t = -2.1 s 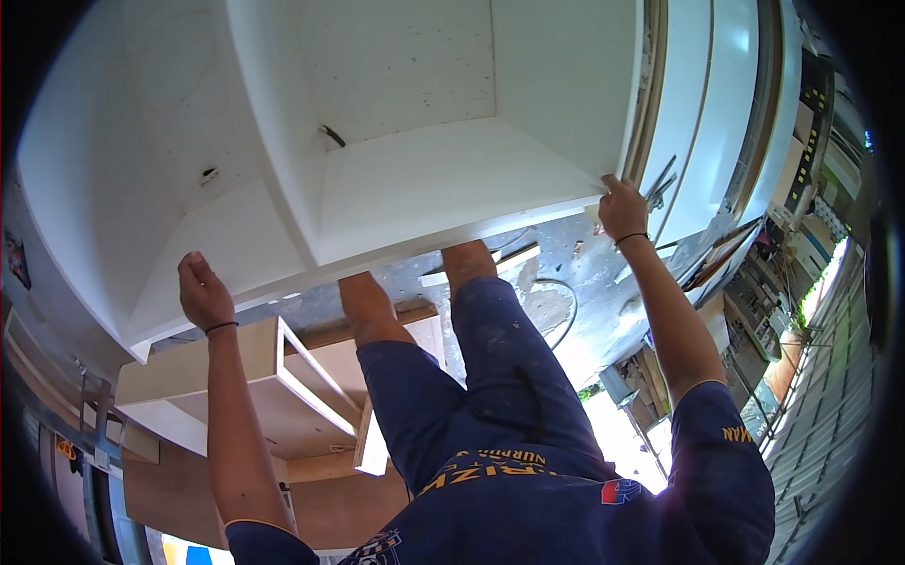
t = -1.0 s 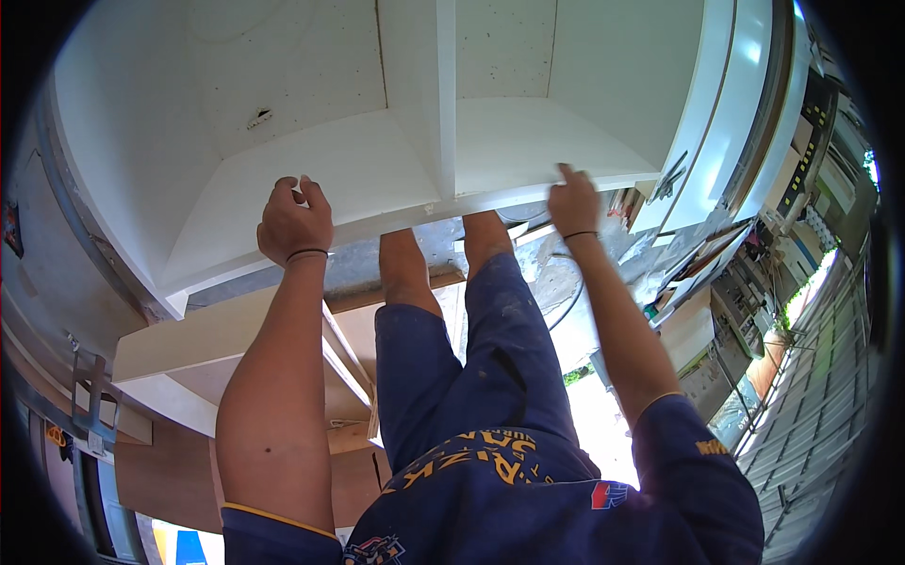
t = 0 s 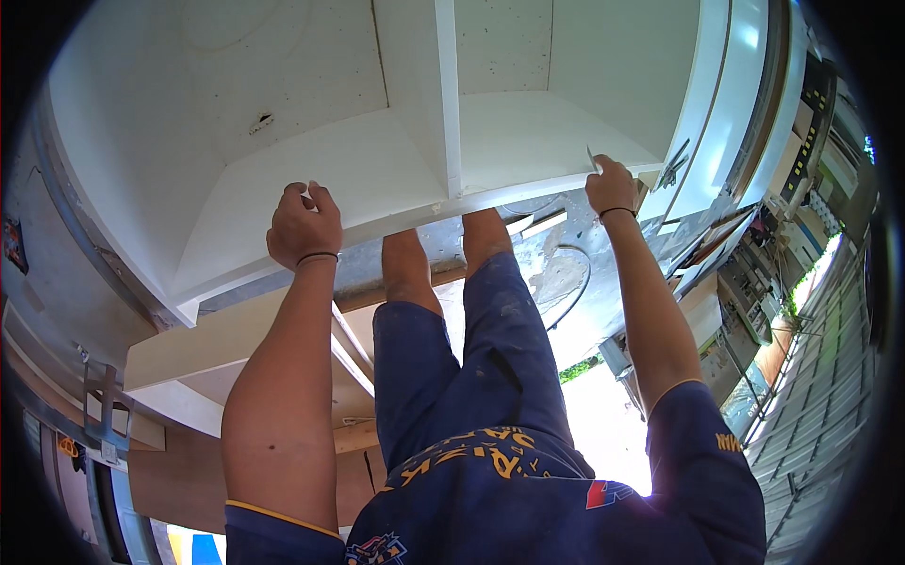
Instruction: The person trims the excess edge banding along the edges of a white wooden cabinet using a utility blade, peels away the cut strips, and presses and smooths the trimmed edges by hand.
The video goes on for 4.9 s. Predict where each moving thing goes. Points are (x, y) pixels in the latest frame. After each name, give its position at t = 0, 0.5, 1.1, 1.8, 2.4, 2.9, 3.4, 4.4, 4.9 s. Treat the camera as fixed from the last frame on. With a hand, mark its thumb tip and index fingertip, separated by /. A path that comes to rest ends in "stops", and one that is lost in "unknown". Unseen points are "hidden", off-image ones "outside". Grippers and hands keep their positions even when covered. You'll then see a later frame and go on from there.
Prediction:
thin metal utility blade: (593, 160) (587, 157) (517, 170) (528, 164) (466, 198) (492, 172) (457, 185) (652, 155) (556, 167)
left hand: (313, 187)/(308, 193) (314, 186)/(310, 193) (317, 188)/(310, 194) (316, 189)/(310, 195) (316, 188)/(311, 194) (318, 189)/(313, 195) (306, 187)/(296, 186) (487, 21)/outside outside
right hand: (598, 171)/(597, 158) (583, 168)/(583, 156) (519, 183)/(517, 176) (530, 176)/(530, 170) (482, 198)/(480, 179) (499, 186)/(497, 177) (459, 199)/(464, 186) (659, 166)/(654, 155) (561, 182)/(557, 175)

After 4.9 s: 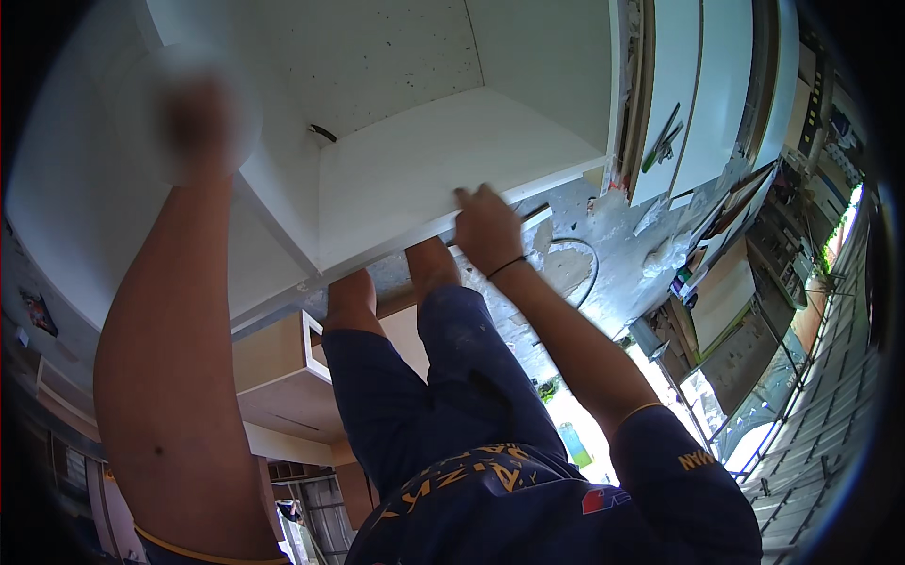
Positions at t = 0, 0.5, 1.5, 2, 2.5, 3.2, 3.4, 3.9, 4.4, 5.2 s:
thin metal utility blade: (458, 195) (598, 148) (484, 188) (594, 150) (574, 143) (601, 151) (498, 183) (389, 231) (369, 242) (358, 244)
left hand: (200, 69)/(175, 95) (200, 73)/(172, 101) (206, 72)/(180, 97) (207, 71)/(182, 98) (201, 74)/(174, 99) (206, 69)/(179, 93) (204, 76)/(177, 99) (207, 74)/(181, 96) (209, 72)/(193, 93) (214, 69)/(190, 90)
right hand: (466, 212)/(463, 204) (608, 164)/(600, 151) (491, 207)/(486, 195) (602, 164)/(594, 149) (585, 160)/(577, 141) (614, 165)/(603, 150) (522, 196)/(509, 182) (420, 244)/(414, 231) (402, 247)/(394, 230) (401, 250)/(395, 234)

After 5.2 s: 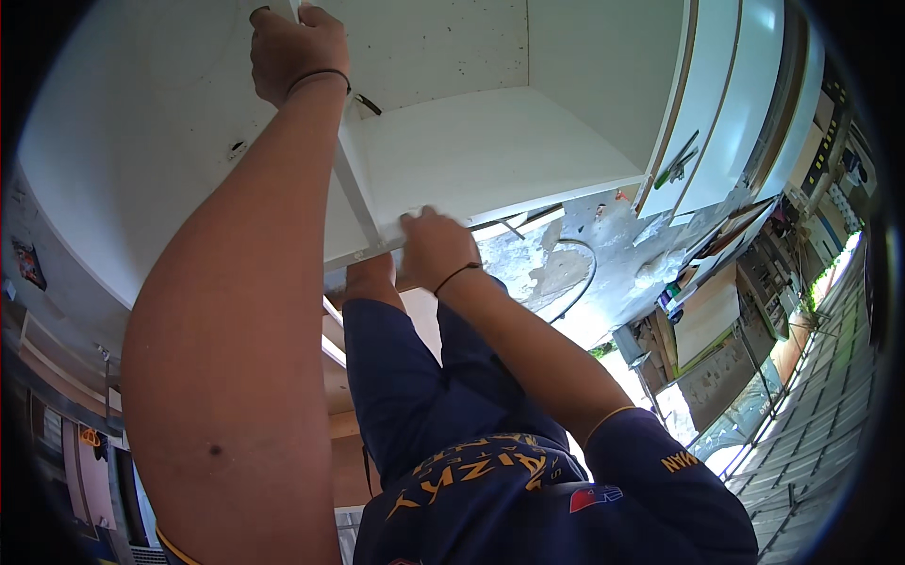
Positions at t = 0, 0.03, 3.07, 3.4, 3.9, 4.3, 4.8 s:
thin metal utility blade: (403, 220) (388, 231) (618, 163) (411, 217) (571, 163) (450, 188) (594, 169)
left hand: (299, 15)/(260, 33) (295, 17)/(257, 35) (277, 16)/(231, 38) (282, 15)/(239, 37) (251, 12)/(233, 27) (342, 275)/(312, 249) (442, 225)/(446, 210)
right hand: (446, 232)/(440, 215) (429, 238)/(423, 220) (626, 177)/(617, 163) (440, 229)/(432, 213) (571, 179)/(566, 160) (459, 207)/(455, 185) (588, 190)/(592, 170)

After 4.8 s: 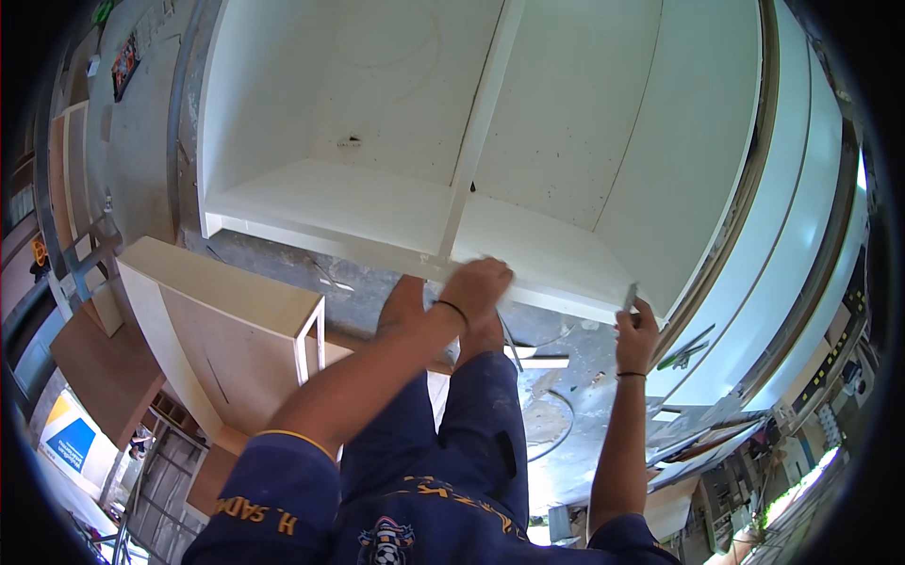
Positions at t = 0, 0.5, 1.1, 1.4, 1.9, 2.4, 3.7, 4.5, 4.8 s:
thin metal utility blade: (629, 298) (659, 315) (484, 240) (574, 46) outside (484, 182) outside (534, 62) (508, 61)
left hand: (495, 286)/(505, 276) (547, 313)/(564, 291) (242, 188)/(222, 213) (261, 205)/(252, 203) (266, 204)/(261, 199) stops
right hand: (619, 314)/(628, 300) (656, 326)/(660, 311) (486, 257)/(492, 241) (588, 65)/(580, 49) outside (493, 186)/(486, 178) outside (552, 60)/(545, 62) (524, 77)/(520, 72)

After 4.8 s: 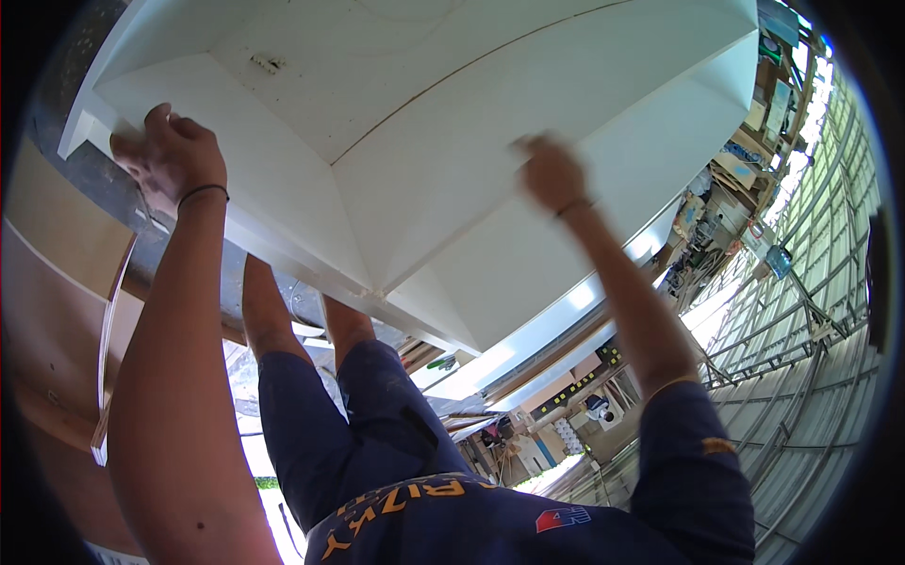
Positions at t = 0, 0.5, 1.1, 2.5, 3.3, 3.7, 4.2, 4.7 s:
thin metal utility blade: (519, 148) (403, 254) (495, 179) (444, 228) (426, 243) (433, 240) (381, 275) (461, 287)
left hand: (173, 121)/(166, 108) (179, 118)/(170, 106) (187, 108)/(175, 96) (181, 108)/(169, 91) (184, 108)/(171, 95) (188, 104)/(173, 94) (189, 103)/(173, 97) (396, 279)/(395, 241)
right hand: (522, 173)/(518, 161) (422, 266)/(413, 255) (490, 204)/(482, 188) (434, 258)/(433, 235) (419, 269)/(417, 251) (427, 261)/(425, 243) (400, 279)/(401, 268) (455, 308)/(459, 290)

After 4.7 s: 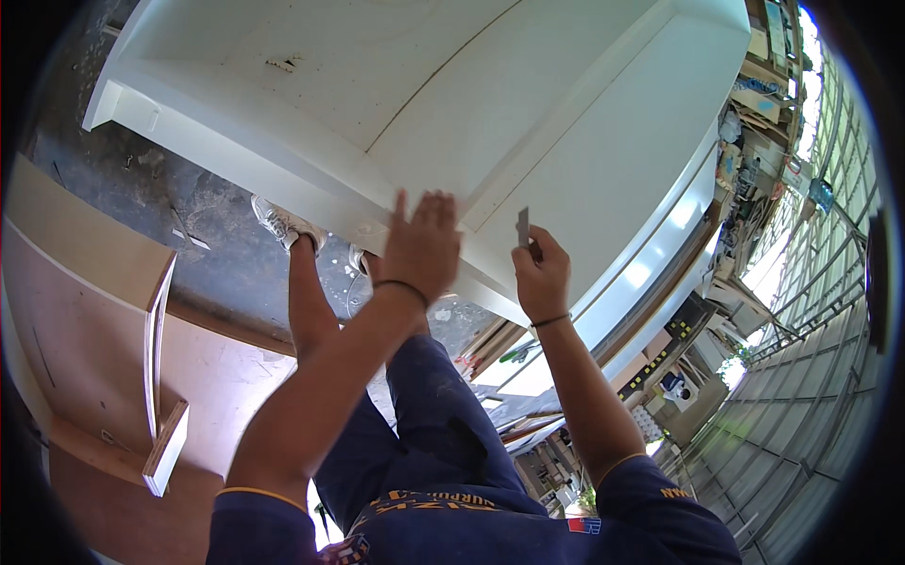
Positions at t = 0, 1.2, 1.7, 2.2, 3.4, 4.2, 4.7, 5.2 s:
thin metal utility blade: (523, 227) (547, 103) (491, 195) (444, 216) (313, 170) (432, 241) (386, 223) (146, 100)
left hand: (450, 229)/(441, 187) (359, 218)/(365, 216) (195, 169)/(206, 107) (163, 13)/(140, 2) (141, 15)/(159, 30) outside outside outside
right hand: (521, 251)/(521, 232) (557, 123)/(550, 102) (499, 215)/(497, 192) (448, 241)/(448, 216) (307, 183)/(321, 168) (429, 254)/(437, 232) (382, 241)/(388, 223) (148, 121)/(165, 106)

